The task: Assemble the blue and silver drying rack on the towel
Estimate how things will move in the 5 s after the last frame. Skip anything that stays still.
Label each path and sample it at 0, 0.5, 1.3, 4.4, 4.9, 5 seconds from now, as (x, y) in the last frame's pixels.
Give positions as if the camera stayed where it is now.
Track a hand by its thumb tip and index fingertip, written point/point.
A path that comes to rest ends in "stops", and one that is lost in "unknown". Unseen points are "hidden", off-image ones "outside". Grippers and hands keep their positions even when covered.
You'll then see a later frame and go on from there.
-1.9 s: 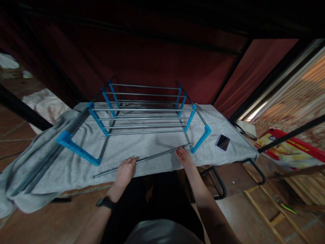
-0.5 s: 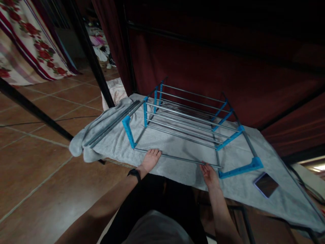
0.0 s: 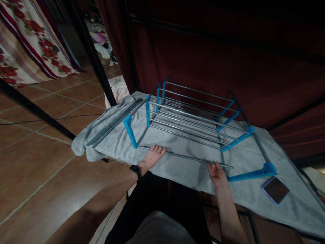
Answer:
silver metal rod: (183, 156) (184, 155) (184, 154) (179, 149) stops
left hand: (158, 153)/(166, 149) (157, 148)/(159, 147) (155, 147)/(157, 144) (153, 140)/(154, 139) stops

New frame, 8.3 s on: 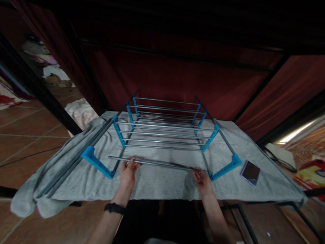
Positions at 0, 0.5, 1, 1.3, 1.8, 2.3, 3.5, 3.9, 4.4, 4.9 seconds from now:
silver metal rod: (157, 164) (157, 167) (162, 161) (160, 143) (161, 162) (157, 174) (166, 167) (164, 166) (162, 164) (162, 166)
left hand: (134, 159)/(132, 159) (153, 161)/(151, 159) (174, 172)/(168, 158) (164, 158)/(161, 144) (164, 167)/(164, 161) (160, 175)/(165, 171) (143, 169)/(149, 166) (137, 170)/(143, 164) (139, 168)/(139, 165) (140, 170)/(140, 166)
right hand: (199, 170)/(201, 170) (200, 193)/(202, 192) unknown

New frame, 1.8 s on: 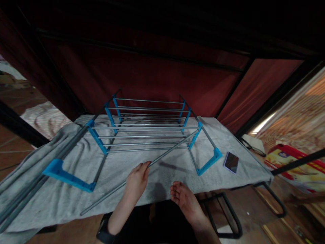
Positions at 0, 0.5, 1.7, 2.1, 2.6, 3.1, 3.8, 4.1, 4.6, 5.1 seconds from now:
silver metal rod: (147, 166) (145, 178) (154, 170) (152, 169) (150, 167) (149, 169) (148, 169) (147, 170) (150, 171) (151, 171)
left hand: (150, 170)/(151, 164) (148, 179)/(153, 174) (129, 176)/(136, 171) (122, 177)/(129, 170) (124, 175)/(124, 172) (125, 177)/(126, 172) (125, 178)/(127, 173) (125, 177)/(127, 173) (123, 178)/(126, 175) (121, 179)/(124, 175)
right hand: (177, 187)/(175, 185) (182, 172)/(182, 170) (187, 164)/(188, 165) (188, 163)/(189, 163) (188, 159)/(190, 164) (186, 162)/(188, 164) (186, 162)/(187, 163) (187, 163)/(188, 166) (187, 166)/(189, 168) (188, 167)/(189, 166)

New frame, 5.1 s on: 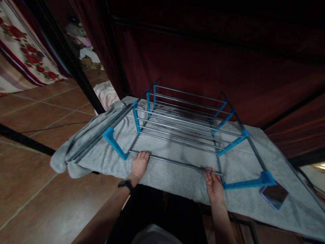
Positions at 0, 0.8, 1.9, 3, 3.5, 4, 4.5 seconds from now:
silver metal rod: (173, 161) (173, 161) (172, 157) (170, 154) (172, 155) (172, 152) (172, 148)
left hand: (147, 158)/(149, 155) (147, 157)/(148, 155) (148, 155)/(149, 151) (149, 153)/(152, 149) (147, 152)/(152, 148) (150, 150)/(152, 147) (152, 146)/(154, 143)
right hand: (212, 173)/(213, 172) (213, 171)/(214, 175) (210, 168)/(212, 171) (206, 172)/(207, 165) (205, 170)/(204, 163) (209, 164)/(206, 161) (208, 163)/(205, 156)

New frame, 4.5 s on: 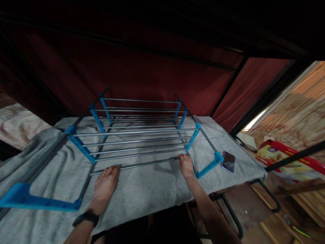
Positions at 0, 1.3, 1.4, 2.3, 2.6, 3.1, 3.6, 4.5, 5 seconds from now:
silver metal rod: (143, 164) (142, 175) (143, 173) (150, 175) (156, 175) (151, 178) (150, 180) (140, 182) (125, 182)
left hand: (117, 173)/(119, 167) (113, 186)/(115, 184) (114, 188)/(115, 185) (124, 190)/(122, 185) (133, 190)/(133, 186) (127, 197)/(126, 191) (133, 195)/(133, 187) (141, 187)/(142, 181) (140, 181)/(141, 172)
right hand: (182, 162)/(178, 156) (183, 166)/(182, 162) (185, 165)/(186, 158) (183, 165)/(183, 164) (174, 169)/(174, 168) (179, 165)/(179, 164) (179, 165)/(180, 166) (165, 171)/(165, 171) (159, 172)/(158, 172)

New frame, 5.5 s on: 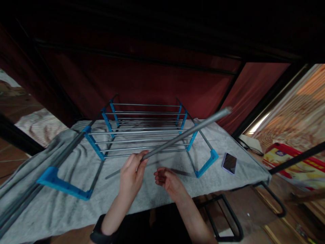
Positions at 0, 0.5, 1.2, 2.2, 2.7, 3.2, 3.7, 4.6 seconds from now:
silver metal rod: (152, 153) (148, 167) (147, 173) (151, 175) stops
left hand: (146, 160)/(148, 153) (151, 170)/(154, 164) (140, 178)/(145, 173) (131, 183)/(135, 178) (131, 184)/(136, 178) (133, 183)/(136, 179) (131, 183)/(139, 176) (132, 183)/(140, 176)
right hand: (161, 172)/(159, 170) (171, 167)/(171, 166) (179, 167)/(179, 165) (187, 168)/(187, 167) stops

